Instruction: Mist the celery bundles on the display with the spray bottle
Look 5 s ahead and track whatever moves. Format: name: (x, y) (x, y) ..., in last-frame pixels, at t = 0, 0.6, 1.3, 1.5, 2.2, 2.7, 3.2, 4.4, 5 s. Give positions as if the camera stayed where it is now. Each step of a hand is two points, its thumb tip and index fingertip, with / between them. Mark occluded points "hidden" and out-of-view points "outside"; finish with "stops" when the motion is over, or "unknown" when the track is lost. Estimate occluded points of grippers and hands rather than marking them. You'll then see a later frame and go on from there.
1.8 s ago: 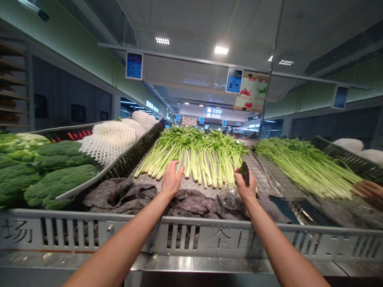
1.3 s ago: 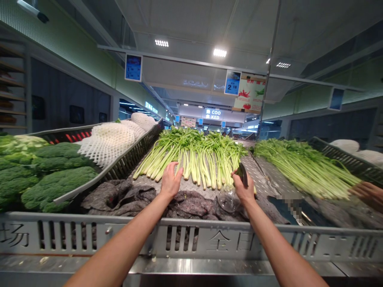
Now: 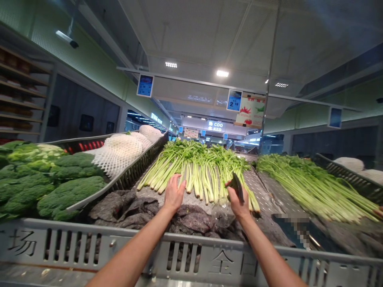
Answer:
clear spray bottle with black trigger head: (229, 200) (202, 191) (178, 208) (176, 208) (182, 199) (199, 191) (208, 184) (228, 186) (241, 188)
left hand: (184, 180)/(182, 175) (162, 173)/(161, 168) (152, 169)/(151, 164) (152, 168)/(151, 162) (156, 163)/(155, 158) (161, 164)/(160, 160) (165, 164)/(164, 159) (178, 166)/(177, 162) (192, 173)/(191, 168)
right hand: (229, 187)/(227, 184) (201, 175)/(199, 172) (176, 184)/(175, 183) (176, 185)/(173, 187) (180, 177)/(178, 176) (198, 171)/(196, 173) (206, 169)/(203, 171) (227, 172)/(226, 173) (241, 176)/(242, 174)

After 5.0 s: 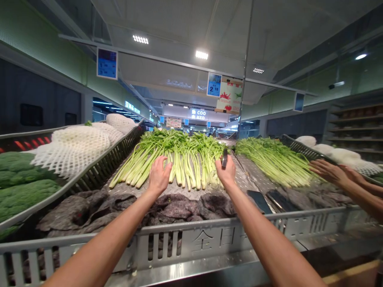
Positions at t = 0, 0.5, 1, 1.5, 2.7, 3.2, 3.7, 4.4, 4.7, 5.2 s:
clear spray bottle with black trigger head: (220, 172) (214, 174) (210, 179) (207, 181) (215, 183) stops
right hand: (219, 161)/(220, 159) (214, 162)/(215, 160) (209, 167)/(209, 166) (206, 168)/(206, 167) (212, 169)/(212, 168) (211, 169)/(210, 167) (210, 170)/(210, 168) (215, 168)/(216, 167) stops

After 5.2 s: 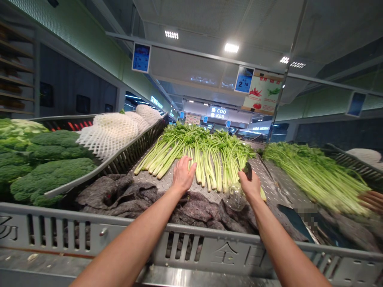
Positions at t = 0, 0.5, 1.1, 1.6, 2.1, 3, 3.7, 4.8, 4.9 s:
clear spray bottle with black trigger head: (241, 188) (245, 186) (243, 186) (242, 186) (241, 186) (228, 181) (223, 185) (241, 181) (246, 184)

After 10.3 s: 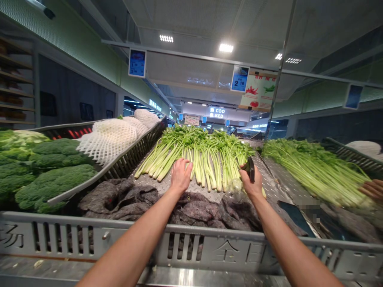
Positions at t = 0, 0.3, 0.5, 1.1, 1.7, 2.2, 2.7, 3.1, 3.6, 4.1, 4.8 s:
left hand: (190, 164)/(191, 163) (190, 164)/(191, 163) (190, 164)/(191, 164) (190, 164)/(191, 164) (191, 165)/(192, 166) (191, 165)/(192, 165) (192, 165)/(192, 166) (192, 166)/(193, 167) (193, 167)/(194, 168) stops

